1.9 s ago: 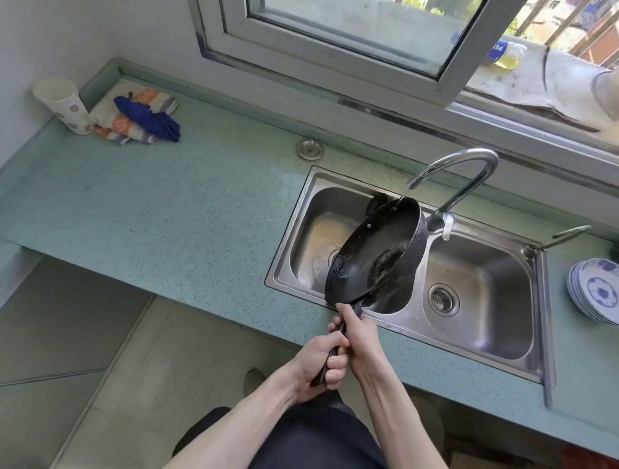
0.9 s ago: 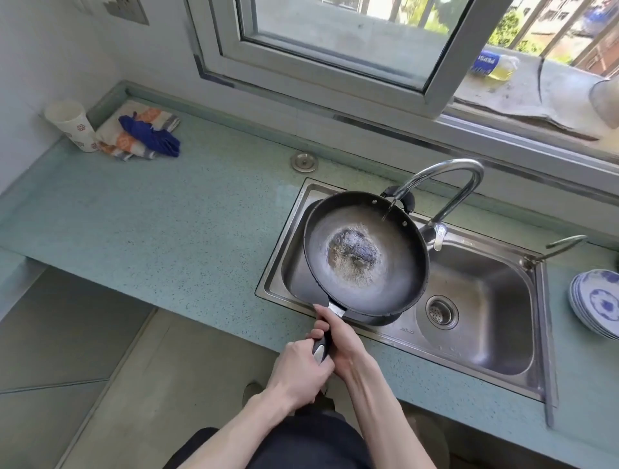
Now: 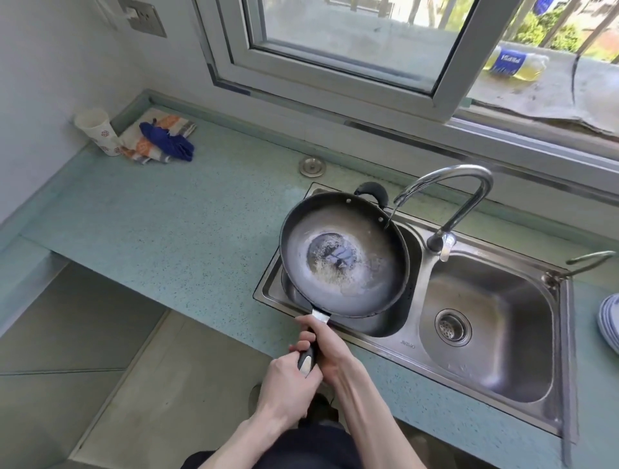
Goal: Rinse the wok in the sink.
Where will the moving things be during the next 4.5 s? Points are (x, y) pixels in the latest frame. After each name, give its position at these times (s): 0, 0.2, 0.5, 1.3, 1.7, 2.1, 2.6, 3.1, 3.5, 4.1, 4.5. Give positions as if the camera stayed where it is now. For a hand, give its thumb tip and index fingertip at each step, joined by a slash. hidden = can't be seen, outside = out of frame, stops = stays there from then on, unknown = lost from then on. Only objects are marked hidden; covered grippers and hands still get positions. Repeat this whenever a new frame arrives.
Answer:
black wok with long handle: (343, 256) (335, 253) (339, 247) (318, 227) (308, 230) (315, 219) (306, 241) (317, 246) (338, 237) (346, 245) (361, 242)
left hand: (316, 366)/(307, 379) (314, 362)/(308, 377) (312, 359)/(307, 367) (310, 358)/(309, 346) (307, 362)/(309, 348) (295, 345)/(290, 335) (289, 358)/(280, 343) (300, 366)/(295, 367) (319, 349)/(318, 349) (320, 356)/(319, 354) (334, 351)/(332, 349)
right hand: (295, 322)/(310, 330) (289, 321)/(299, 330) (288, 316)/(299, 325) (285, 317)/(305, 317) (275, 307)/(289, 319) (263, 298)/(280, 304) (262, 312)/(285, 313) (276, 310)/(292, 319) (300, 297)/(314, 310) (302, 306)/(318, 317) (315, 306)/(330, 315)

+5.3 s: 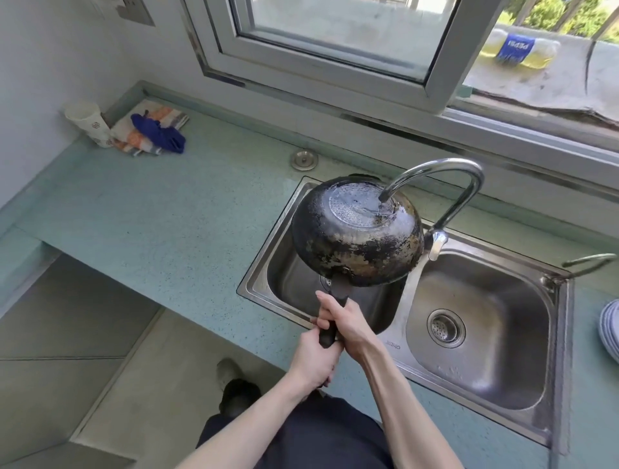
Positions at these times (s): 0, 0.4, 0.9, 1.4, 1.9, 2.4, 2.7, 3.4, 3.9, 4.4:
black wok with long handle: (357, 232) (359, 235) (350, 238) (354, 244) (342, 250) (325, 265) (343, 265) (351, 252) (355, 258) (361, 257)
left hand: (341, 341)/(336, 349) (343, 334)/(337, 346) (324, 342)/(323, 353) (317, 358)/(318, 363) (308, 360)/(303, 376) (270, 376)/(262, 389) (282, 360)/(274, 376) (284, 335)/(280, 343) (276, 328)/(272, 330) (268, 306)/(266, 307)
right hand: (316, 295)/(332, 310) (316, 298)/(328, 308) (301, 305)/(312, 321) (302, 313)/(311, 327) (291, 322)/(298, 331) (256, 332)/(259, 345) (276, 323)/(281, 335) (284, 305)/(293, 319) (281, 299)/(290, 312) (282, 282)/(288, 297)

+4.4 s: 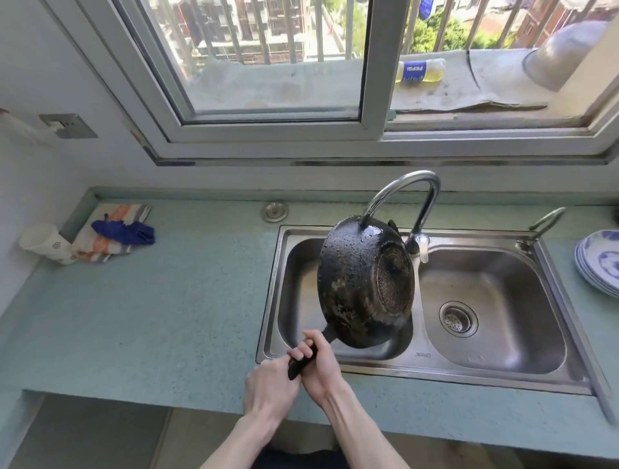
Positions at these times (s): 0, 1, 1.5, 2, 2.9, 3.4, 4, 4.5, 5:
black wok with long handle: (366, 282) (338, 265) (349, 259) (347, 254) (355, 246) (361, 246) (353, 252) (333, 251) (330, 250)
left hand: (297, 363)/(295, 364) (327, 377)/(329, 392) (354, 372)/(360, 380) (365, 371)/(366, 373) (367, 358)/(370, 363) (363, 352)/(367, 363) (352, 359)/(354, 369) (345, 366)/(349, 370) (352, 364)/(357, 371)
right hand: (301, 334)/(313, 347) (308, 343)/(319, 349) (332, 338)/(341, 342) (338, 333)/(346, 336) (342, 327)/(354, 327) (341, 325)/(355, 329) (332, 330)/(345, 332) (324, 332)/(334, 331) (325, 330)/(330, 336)

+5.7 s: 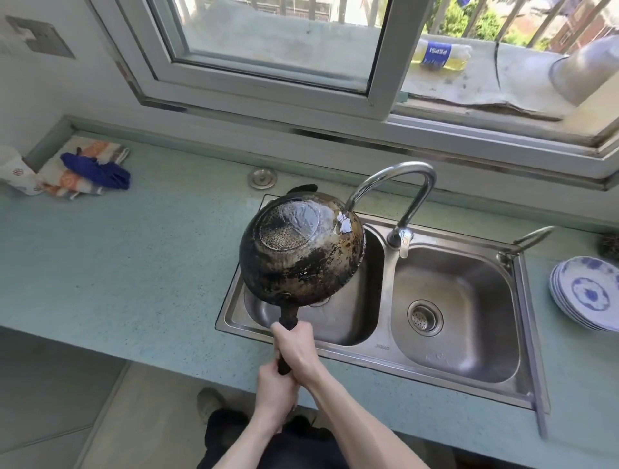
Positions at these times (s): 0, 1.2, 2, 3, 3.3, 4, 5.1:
black wok with long handle: (302, 250) (288, 262) (236, 231) (224, 231) (220, 236) (235, 234) (252, 225)
left hand: (293, 377)/(300, 375) (270, 384)/(267, 388) (262, 365)/(242, 399) (251, 366)/(251, 374) (249, 346)/(250, 377) (255, 340)/(261, 367) (271, 335)/(271, 363)
right hand: (274, 332)/(281, 339) (250, 347)/(272, 358) (219, 310)/(224, 331) (217, 319)/(226, 336) (245, 309)/(235, 337) (388, 260)/(388, 275) (388, 261)/(386, 275)

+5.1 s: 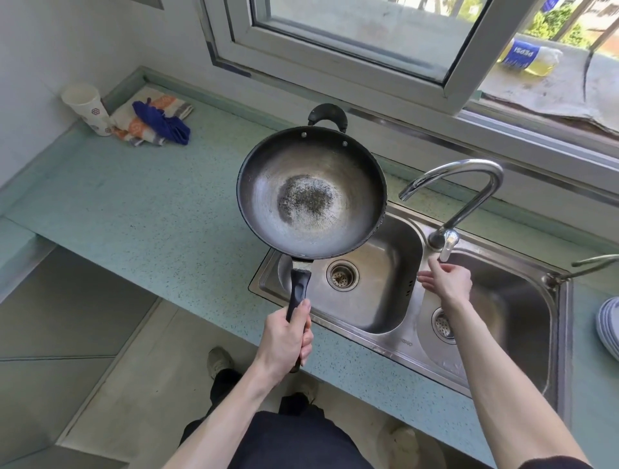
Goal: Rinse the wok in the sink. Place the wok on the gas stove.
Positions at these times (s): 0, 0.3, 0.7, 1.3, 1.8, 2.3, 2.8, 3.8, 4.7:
black wok with long handle: (311, 194) (315, 198) (317, 199) (250, 215) (60, 297) outside outside hidden outside
left hand: (310, 302)/(306, 328) (319, 312)/(306, 333) (317, 317)/(313, 333) (272, 339)/(272, 354) (138, 436)/(151, 447) outside outside outside outside
right hand: (430, 259)/(424, 273) (363, 271)/(355, 285) (297, 282)/(290, 297) (246, 308)/(254, 328) (97, 408)/(119, 437) outside outside outside outside

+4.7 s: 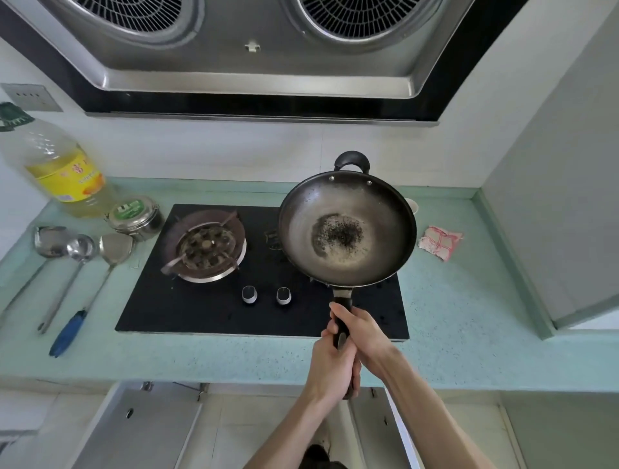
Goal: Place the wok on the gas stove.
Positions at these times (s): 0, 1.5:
left hand: (353, 336)/(354, 355) (368, 316)/(368, 335)
right hand: (330, 306)/(334, 321) (344, 293)/(343, 306)

